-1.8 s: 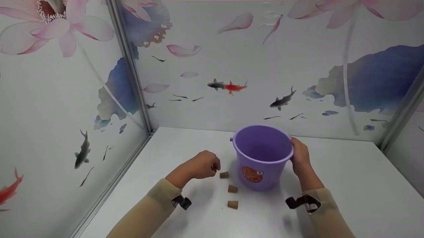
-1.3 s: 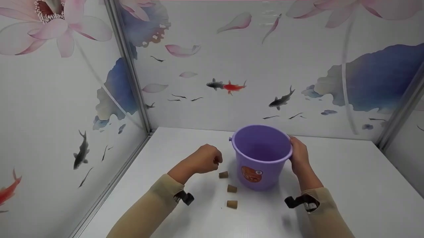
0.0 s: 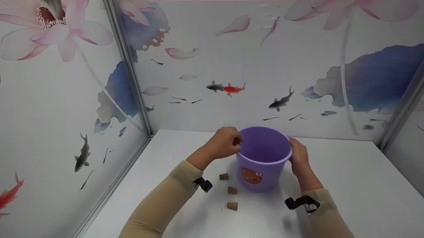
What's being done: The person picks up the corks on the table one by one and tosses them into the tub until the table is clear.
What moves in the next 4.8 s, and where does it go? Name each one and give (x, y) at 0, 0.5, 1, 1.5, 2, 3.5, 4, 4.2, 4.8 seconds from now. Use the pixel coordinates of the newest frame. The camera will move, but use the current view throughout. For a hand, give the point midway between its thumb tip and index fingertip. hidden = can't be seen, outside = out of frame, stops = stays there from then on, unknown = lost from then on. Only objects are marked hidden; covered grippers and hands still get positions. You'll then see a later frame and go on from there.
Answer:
small brown cork: (237, 141) (246, 136) (251, 130) (260, 127) (266, 127) hidden hidden hidden hidden
left hand: (243, 144) (252, 139) (258, 134) (267, 132) (273, 133) (274, 145) (274, 155) (274, 158) (267, 176)

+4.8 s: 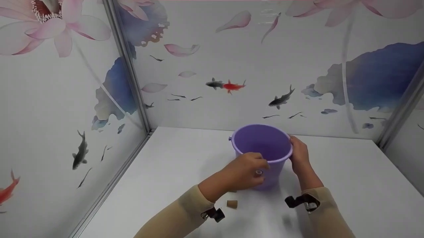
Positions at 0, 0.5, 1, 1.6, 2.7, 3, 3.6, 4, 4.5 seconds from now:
left hand: (267, 174) (251, 179) (245, 185) (243, 197) (241, 205) stops

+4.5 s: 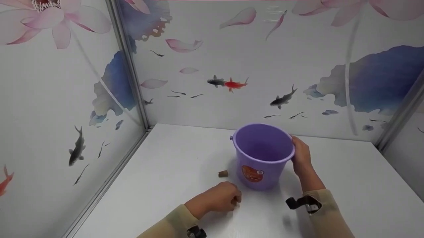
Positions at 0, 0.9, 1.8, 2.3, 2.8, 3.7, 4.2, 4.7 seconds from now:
small brown cork: (235, 202) (237, 189) (238, 172) (240, 166) (242, 159) (248, 147) (249, 141) (254, 134)
left hand: (239, 203) (240, 190) (241, 174) (243, 168) (246, 162) (252, 152) (254, 145) (259, 140)

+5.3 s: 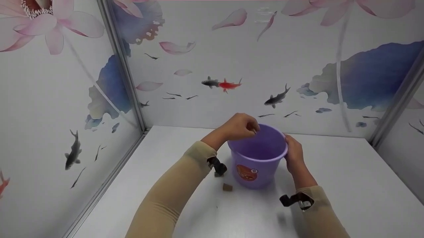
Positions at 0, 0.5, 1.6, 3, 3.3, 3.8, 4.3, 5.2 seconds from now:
left hand: (258, 133) (260, 136) (262, 151) (250, 180) (244, 181) (240, 180) (238, 182) (236, 186)

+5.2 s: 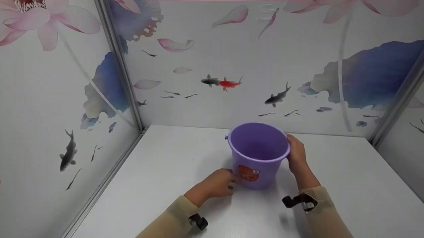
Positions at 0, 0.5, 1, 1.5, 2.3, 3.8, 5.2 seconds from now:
small brown cork: (231, 185) (230, 186) (230, 187) (230, 187) (230, 185) (237, 176) (245, 163)
left hand: (237, 186) (234, 188) (235, 189) (234, 189) (235, 187) (242, 177) (250, 164)

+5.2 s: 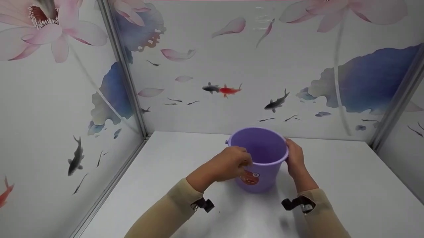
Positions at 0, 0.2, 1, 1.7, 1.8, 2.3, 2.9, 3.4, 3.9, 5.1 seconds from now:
small brown cork: (243, 166) (243, 161) (252, 148) (257, 142) (258, 142) (259, 138) (261, 140) (259, 139) (256, 141) hidden
left hand: (249, 168) (250, 164) (256, 151) (262, 145) (263, 145) (264, 142) (266, 143) (264, 143) (262, 145) (251, 159)

